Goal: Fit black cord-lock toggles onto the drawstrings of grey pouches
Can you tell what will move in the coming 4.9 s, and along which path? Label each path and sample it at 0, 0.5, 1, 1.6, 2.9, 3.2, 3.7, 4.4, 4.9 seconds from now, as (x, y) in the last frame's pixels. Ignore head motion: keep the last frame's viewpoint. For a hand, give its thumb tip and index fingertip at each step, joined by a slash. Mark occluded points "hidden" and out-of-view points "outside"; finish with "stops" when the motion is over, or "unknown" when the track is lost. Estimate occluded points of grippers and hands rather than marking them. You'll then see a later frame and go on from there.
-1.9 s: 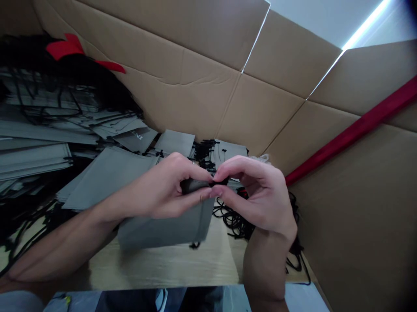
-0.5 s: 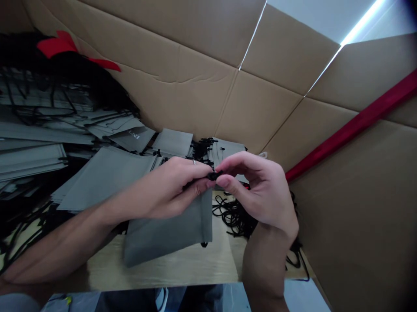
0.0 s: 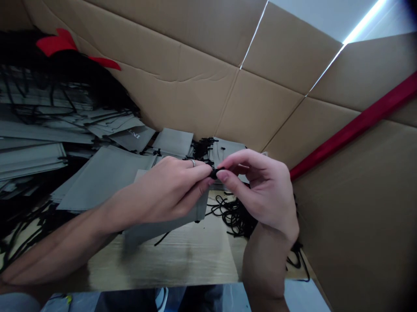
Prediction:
grey INTEX pouch with black drawstring: (168, 218) (152, 237) (149, 239) (127, 275) (162, 243) (148, 256) (177, 259) (183, 178) (192, 223)
left hand: (207, 181)/(199, 192) (212, 190)/(190, 202) (205, 193)/(199, 207) (205, 219)/(174, 229) (210, 191)/(198, 209) (212, 193)/(195, 211) (218, 198)/(192, 213) (210, 169)/(211, 162) (209, 178)/(210, 163)
right hand: (217, 172)/(219, 172) (218, 177)/(224, 176) (208, 199)/(213, 190) (226, 211)/(228, 190) (212, 194)/(214, 179) (210, 193)/(214, 186) (218, 183)/(224, 183) (219, 168)/(222, 166) (216, 182)/(220, 179)

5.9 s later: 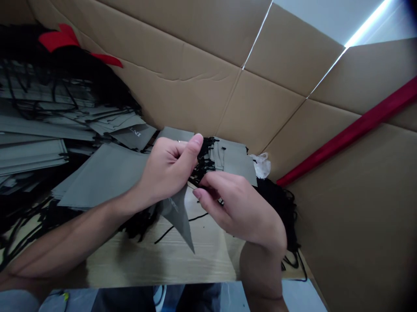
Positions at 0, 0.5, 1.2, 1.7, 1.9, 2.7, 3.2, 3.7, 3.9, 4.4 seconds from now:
grey INTEX pouch with black drawstring: (177, 206) (186, 185) (188, 182) (185, 179) (185, 173) (187, 179) (190, 196) (186, 185) (187, 187) (204, 199)
left hand: (203, 136)/(186, 174) (195, 132)/(190, 150) (174, 133)/(176, 150) unknown
right hand: (197, 190)/(208, 202) (193, 179)/(195, 195) (178, 182)/(193, 196) (185, 178)/(194, 194) (194, 174)/(195, 192) (180, 177)/(191, 176) (183, 175)/(187, 182) (186, 176)/(187, 198) (185, 182)/(187, 205) (248, 149)/(246, 163)

